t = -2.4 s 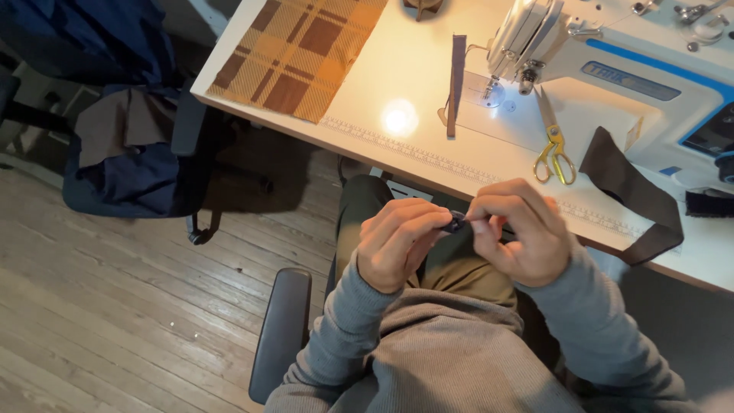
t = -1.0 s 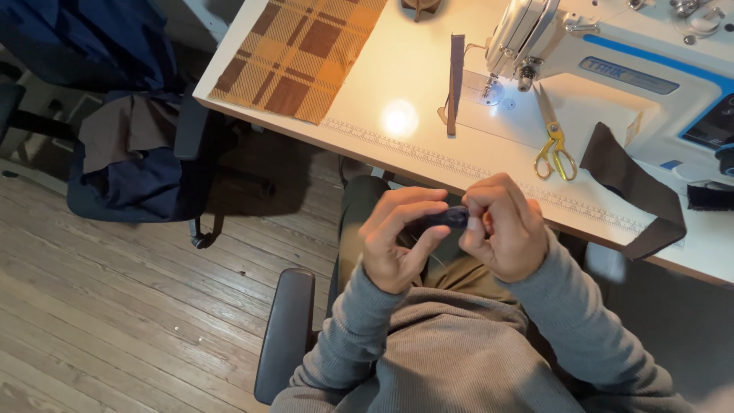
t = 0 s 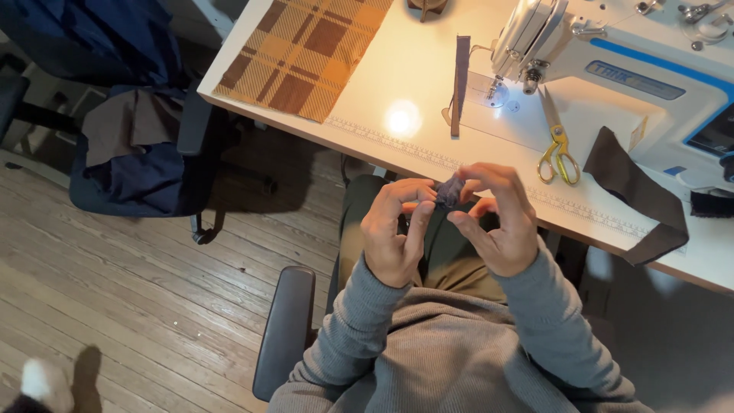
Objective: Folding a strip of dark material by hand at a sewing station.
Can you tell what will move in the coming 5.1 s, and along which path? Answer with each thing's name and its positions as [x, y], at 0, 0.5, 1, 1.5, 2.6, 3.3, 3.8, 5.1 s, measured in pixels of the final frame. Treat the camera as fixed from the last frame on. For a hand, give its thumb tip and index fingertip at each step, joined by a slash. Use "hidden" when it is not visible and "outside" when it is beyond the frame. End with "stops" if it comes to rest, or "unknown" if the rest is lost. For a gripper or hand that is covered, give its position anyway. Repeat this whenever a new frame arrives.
dark navy fabric strip: [450, 193] [447, 201] [440, 217] [472, 248] [476, 254] [479, 238] [468, 236] [469, 266]
left hand: [429, 197]/[426, 191] [392, 183]/[407, 177] [393, 193]/[408, 188] [462, 257]/[464, 230] [469, 257]/[474, 251] [462, 251]/[465, 223] [448, 246]/[447, 234] [465, 249]/[459, 237]
right hand: [451, 210]/[467, 181] [475, 232]/[473, 192] [479, 238]/[468, 212] [484, 250]/[475, 236] [476, 269]/[473, 258] [498, 247]/[496, 240] [501, 240]/[485, 228] [492, 244]/[485, 240]

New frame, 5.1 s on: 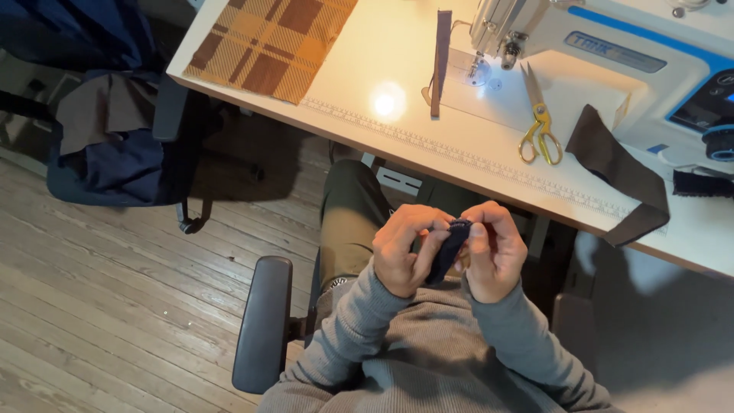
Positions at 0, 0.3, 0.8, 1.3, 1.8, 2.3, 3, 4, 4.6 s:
dark navy fabric strip: [450, 249] [450, 224] [445, 239] [451, 255] [436, 224] [422, 251] [383, 224] hidden [442, 133]
left hand: [446, 231]/[439, 219] [438, 234]/[439, 222] [444, 239]/[442, 222] [439, 230]/[444, 226] [442, 225]/[429, 218] [420, 225]/[416, 219] [351, 197]/[359, 195] [207, 248]/[217, 231] [187, 248]/[201, 233]
right hand: [474, 226]/[467, 222] [470, 227]/[467, 214] [467, 239]/[469, 223] [456, 232]/[467, 227] [454, 229]/[458, 214] [433, 221]/[472, 232] [401, 202]/[423, 178] [586, 141]/[567, 133] [422, 173]/[414, 167]

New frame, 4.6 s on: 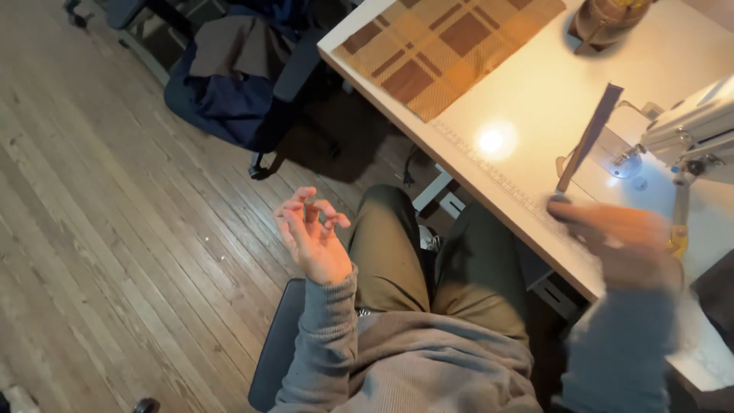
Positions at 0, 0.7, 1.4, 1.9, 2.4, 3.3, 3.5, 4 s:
dark navy fabric strip: [561, 204] [476, 241] [472, 244] hidden hidden [529, 276] [526, 292] [506, 280]
left hand: [283, 213]/[298, 203] [309, 198]/[324, 191] [316, 190]/[332, 183] [324, 193]/[339, 184] [333, 191]/[350, 184] [496, 264]/[499, 244] [500, 275]/[500, 250] [502, 276]/[490, 239]
right hand: [520, 233]/[511, 222] [550, 206]/[538, 198] [569, 110]/[551, 111] [628, 53]/[592, 61] unknown

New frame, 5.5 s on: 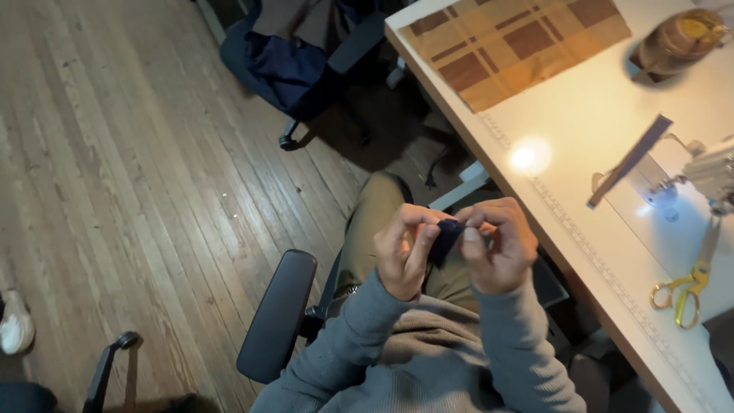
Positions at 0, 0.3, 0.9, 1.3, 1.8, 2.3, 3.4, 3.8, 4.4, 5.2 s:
dark navy fabric strip: [445, 240] [431, 231] [412, 211] [421, 209] [422, 215] [422, 220] [419, 233] [425, 224] [416, 233] [436, 222]
left hand: [436, 225]/[437, 221] [424, 222]/[416, 217] [413, 224]/[403, 216] [408, 220]/[403, 216] [410, 215]/[408, 211] [420, 217]/[411, 216] [401, 213]/[387, 207] [417, 227]/[414, 199] [432, 245]/[422, 220] [429, 225]/[419, 218]
right hand: [477, 222]/[480, 222] [446, 226]/[445, 223] [425, 217]/[431, 211] [430, 221]/[434, 218] [452, 216]/[454, 208] [434, 225]/[441, 218] [453, 246]/[444, 254] [446, 235]/[439, 242] [441, 237]/[442, 224] [453, 215]/[455, 213]

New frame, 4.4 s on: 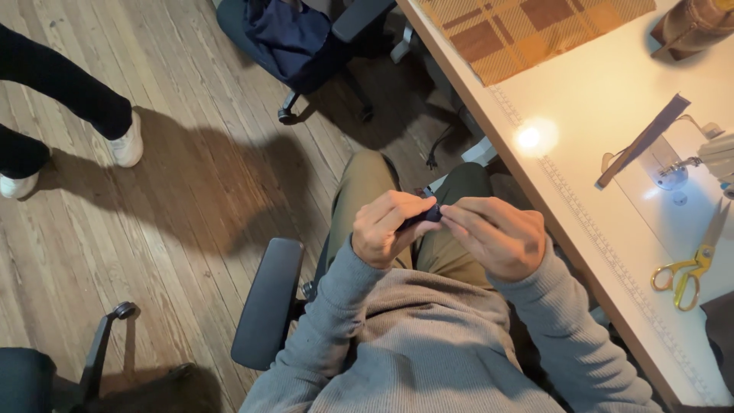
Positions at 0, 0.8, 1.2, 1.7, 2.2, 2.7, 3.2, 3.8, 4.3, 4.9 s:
dark navy fabric strip: [423, 213] [444, 202] [425, 206] [427, 209] [426, 228] [422, 210] [416, 202] [430, 192] [409, 220] [404, 219]
left hand: [439, 226]/[430, 200] [437, 206]/[427, 198] [415, 197]/[414, 194] [419, 205]/[416, 200] [423, 214]/[416, 212] [415, 201]/[405, 198] [421, 209]/[413, 189] [421, 202]/[420, 187] [405, 182]/[401, 175] [404, 181]/[394, 180]
right hand: [449, 218]/[451, 204] [462, 196]/[464, 193] [457, 185]/[445, 187] [455, 197]/[450, 184] [445, 207]/[447, 200] [450, 198]/[448, 196] [451, 193]/[453, 181] [441, 188]/[445, 175] [431, 180]/[436, 177] [440, 186]/[427, 169]

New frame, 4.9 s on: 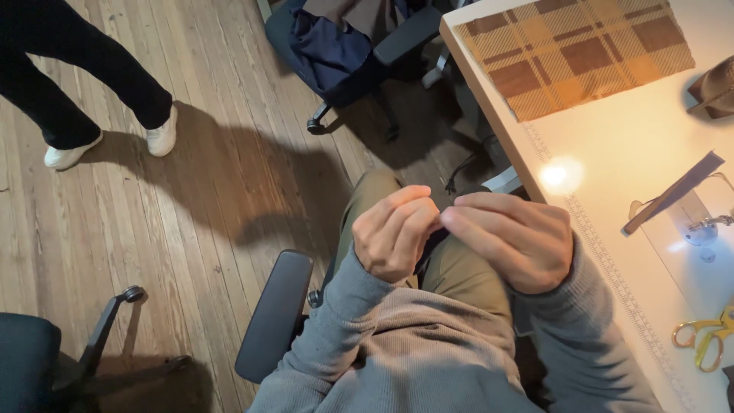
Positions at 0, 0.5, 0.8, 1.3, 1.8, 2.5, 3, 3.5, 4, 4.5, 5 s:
dark navy fabric strip: [434, 241] [435, 262] [436, 259] [454, 232] [443, 224] [453, 220] [460, 220] [466, 219] [466, 210] stops
left hand: [436, 206]/[429, 203] [446, 217]/[440, 213] [436, 211]/[440, 204] [436, 216]/[441, 223] [438, 206]/[436, 193] [446, 215]/[448, 204] [453, 221]/[452, 208] [451, 227]/[459, 233] [454, 215]/[458, 210] [456, 209]/[453, 195] [457, 217]/[454, 206]
right hand: [474, 216]/[466, 197] [470, 237]/[467, 219] [468, 221]/[471, 213] [493, 205]/[532, 208] [478, 202]/[524, 195] [468, 219]/[478, 202] [468, 230]/[475, 221] [496, 199]/[495, 189] [500, 193]/[498, 183] [483, 205]/[496, 193] [482, 222]/[481, 205]

